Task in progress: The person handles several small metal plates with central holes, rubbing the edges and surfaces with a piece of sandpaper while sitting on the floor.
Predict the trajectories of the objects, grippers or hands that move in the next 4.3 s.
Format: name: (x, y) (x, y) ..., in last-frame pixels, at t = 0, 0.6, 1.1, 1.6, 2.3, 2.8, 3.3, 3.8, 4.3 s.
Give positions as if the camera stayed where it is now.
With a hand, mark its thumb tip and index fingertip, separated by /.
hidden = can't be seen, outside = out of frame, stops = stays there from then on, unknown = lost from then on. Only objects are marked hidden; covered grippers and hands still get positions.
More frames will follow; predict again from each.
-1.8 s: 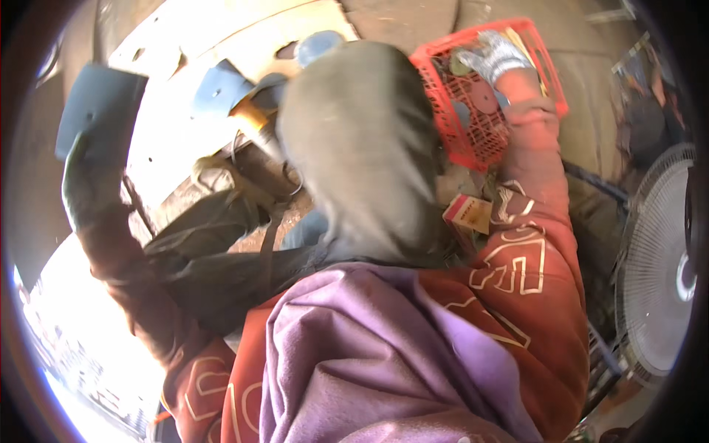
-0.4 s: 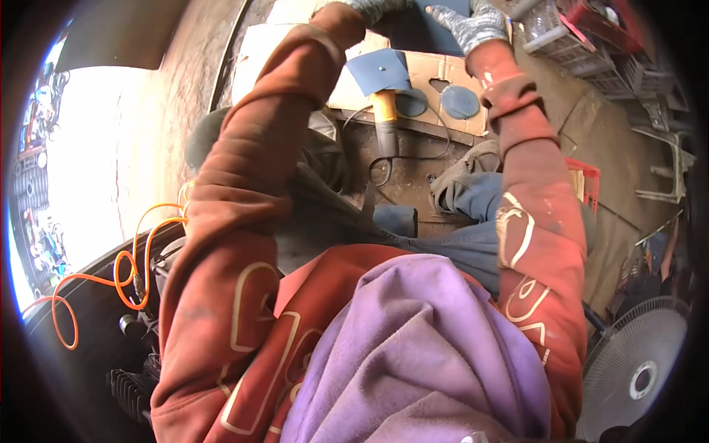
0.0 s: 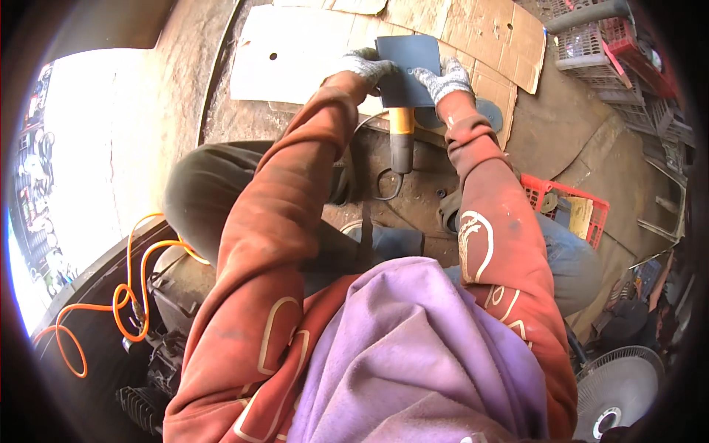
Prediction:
stack of blue-grey sandpaper sheets: (409, 71) (440, 42) (434, 25) (410, 18) (440, 13) (435, 30) (486, 64) (474, 69) (460, 72)
blue-grey sandpaper sheet with hole: hidden hidden hidden hidden hidden (393, 9) (370, 26) (403, 71) (406, 75)
left hand: (397, 66)/(392, 66) (396, 17)/(409, 26) outside (377, 6)/(386, 11) (440, 49)/outside (384, 21)/(390, 3) (347, 27)/(353, 20) (393, 63)/(389, 51) (396, 82)/(394, 64)
right hand: (414, 69)/(433, 61) (449, 36)/(471, 34) (459, 28)/(469, 22) (415, 24)/(428, 11) (495, 6)/outside (443, 1)/(420, 1) (497, 40)/(476, 44) (462, 59)/(465, 60) (445, 72)/(452, 70)

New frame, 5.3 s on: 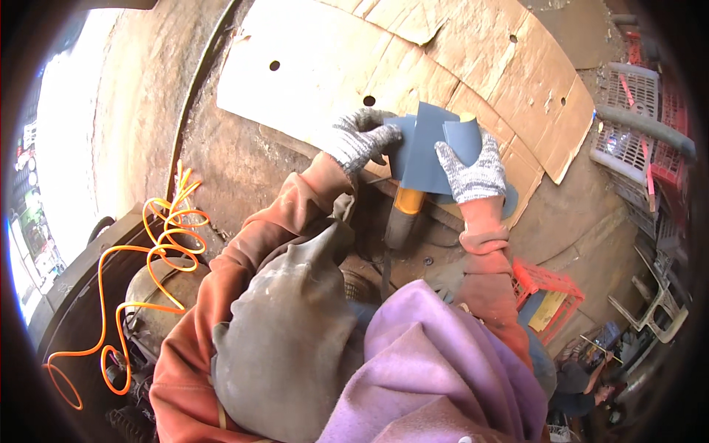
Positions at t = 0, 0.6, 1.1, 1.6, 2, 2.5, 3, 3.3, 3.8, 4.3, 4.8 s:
stack of blue-grey sandpaper sheets: (463, 140) (464, 140) (463, 139) (463, 142) (489, 154) (498, 159) (460, 173) (455, 153) (403, 93) (374, 72) (386, 98)
blue-grey sandpaper sheet with hole: (428, 150) (427, 148) (428, 143) (426, 146) (435, 150) (444, 161) (427, 162) stops
left hand: (397, 131)/(396, 123) (407, 129)/(411, 120) (429, 153)/(413, 131) (432, 151)/(415, 129) (432, 151)/(395, 110) (440, 128)/(453, 130) (442, 138)/(454, 137) (437, 135)/(448, 127) (366, 84)/(358, 58) (328, 70)/(330, 65) (341, 83)/(349, 75)
right hand: (440, 148)/(480, 132) (441, 150)/(477, 127) (442, 147)/(476, 125) (441, 149)/(474, 130) (470, 148)/(485, 145) (465, 170)/(502, 133) (428, 206)/(473, 134) (438, 194)/(478, 123) (459, 108)/(467, 80) (441, 91)/(431, 80) (445, 87)/(432, 83)

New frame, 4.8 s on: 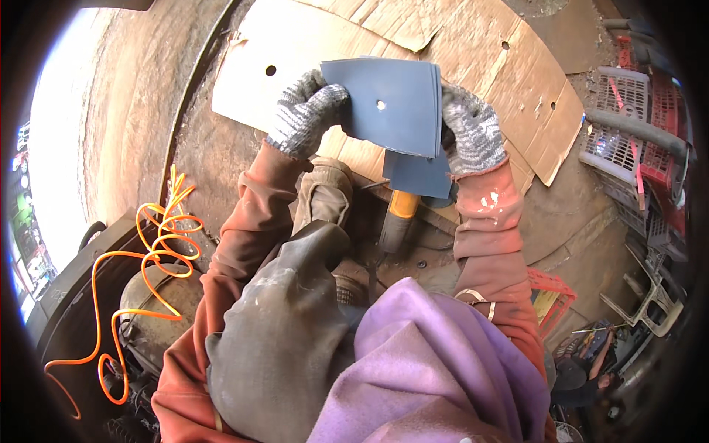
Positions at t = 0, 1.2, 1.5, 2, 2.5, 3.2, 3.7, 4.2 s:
stack of blue-grey sandpaper sheets: (382, 104) (427, 166) (406, 141) (427, 153) (427, 152) (426, 150) (418, 148) (421, 152)
blue-grey sandpaper sheet with hole: hidden (316, 117) (310, 123) (301, 132) stops
left hand: (338, 89)/(345, 81) (394, 151)/(392, 127) (374, 128)/(365, 118) (402, 159)/(387, 151) (406, 159)/(390, 151) (418, 159)/(397, 149) (423, 163)/(388, 150) (402, 147)/(394, 121)
right hand: (441, 93)/(428, 89) (452, 151)/(447, 137) (447, 149)/(449, 125) (461, 141)/(473, 123) (439, 153)/(469, 124) (436, 157)/(472, 128) (433, 163)/(435, 119) (430, 161)/(436, 118)

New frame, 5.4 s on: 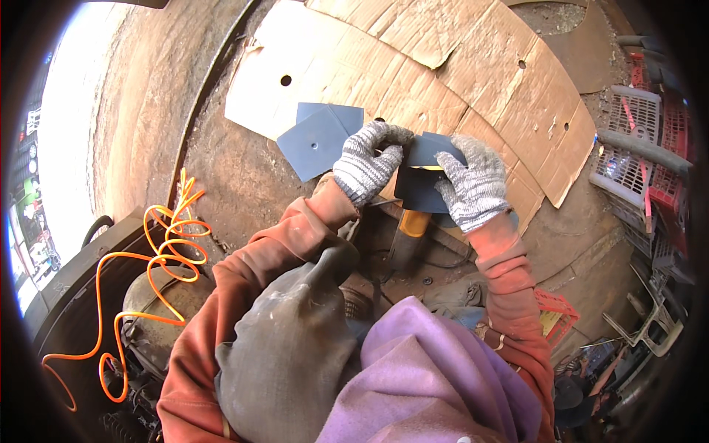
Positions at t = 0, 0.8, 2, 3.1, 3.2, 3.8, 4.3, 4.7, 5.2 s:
stack of blue-grey sandpaper sheets: (432, 157) (432, 157) (434, 157) (424, 159) (425, 159) (430, 161) (433, 168) (436, 175) (442, 178)
left hand: (399, 150)/(409, 138) (406, 162)/(422, 144) (418, 132)/(415, 129) (417, 132)/(414, 128) (417, 132)/(414, 127) (417, 135)/(411, 123) (413, 139)/(406, 118) (404, 147)/(396, 123) (410, 146)/(404, 118)
right hand: (443, 187)/(441, 157) (442, 188)/(441, 158) (443, 175)/(443, 159) (442, 172)/(437, 146) (441, 172)/(437, 146) (443, 171)/(442, 158) (453, 170)/(449, 160) (456, 171)/(453, 159) (441, 133)/(445, 122)

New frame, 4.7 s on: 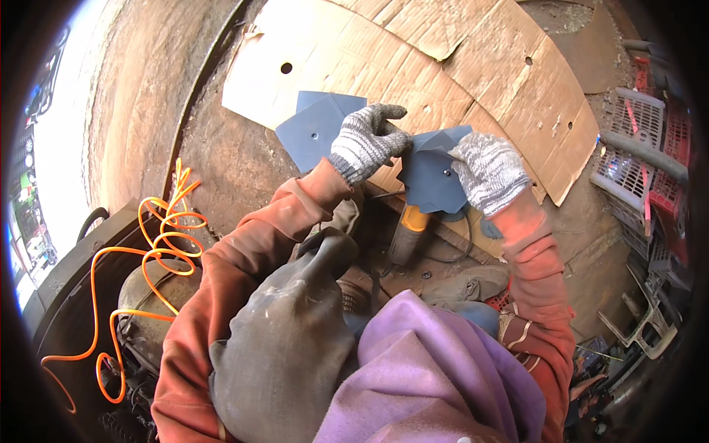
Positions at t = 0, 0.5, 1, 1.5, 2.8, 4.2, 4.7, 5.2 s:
left hand: (408, 139)/(399, 114) (414, 139)/(408, 110) (421, 137)/(415, 108) (411, 143)/(406, 116) (402, 138)/(409, 135) (414, 153)/(420, 118) (418, 161)/(428, 123) (417, 171)/(419, 127)
right hand: (460, 165)/(457, 154) (446, 126)/(450, 116) (431, 135)/(431, 133) (439, 130)/(438, 134) (441, 132)/(443, 108) (434, 194)/(479, 169) (432, 190)/(469, 168) (433, 189)/(469, 167)

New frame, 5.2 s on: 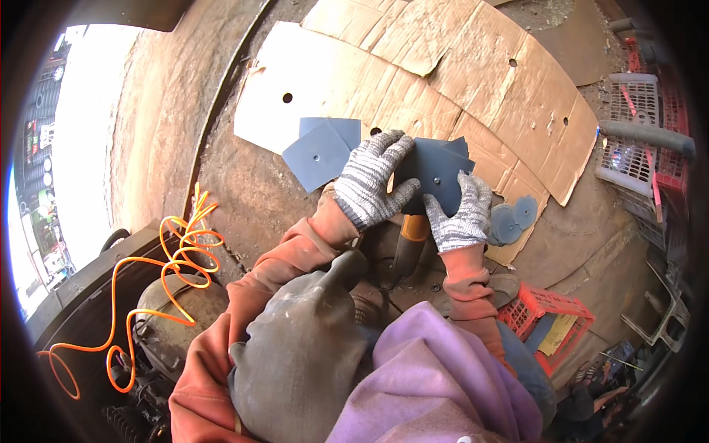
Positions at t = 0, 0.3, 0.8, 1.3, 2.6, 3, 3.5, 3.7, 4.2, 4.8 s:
left hand: (410, 182)/(407, 140) (410, 187)/(416, 145) (409, 198)/(423, 151) (415, 200)/(422, 142) (410, 207)/(428, 134) (405, 200)/(435, 138) (408, 204)/(436, 164) (408, 207)/(435, 173) (429, 190)/(428, 174) (413, 174)/(415, 155)
right hand: (430, 200)/(462, 175) (430, 201)/(461, 175) (432, 198)/(461, 174) (431, 198)/(462, 174) (424, 214)/(430, 193) (447, 202)/(441, 187) (451, 201)/(444, 188) (449, 197)/(444, 183) (453, 190)/(478, 168) (444, 174)/(480, 164)

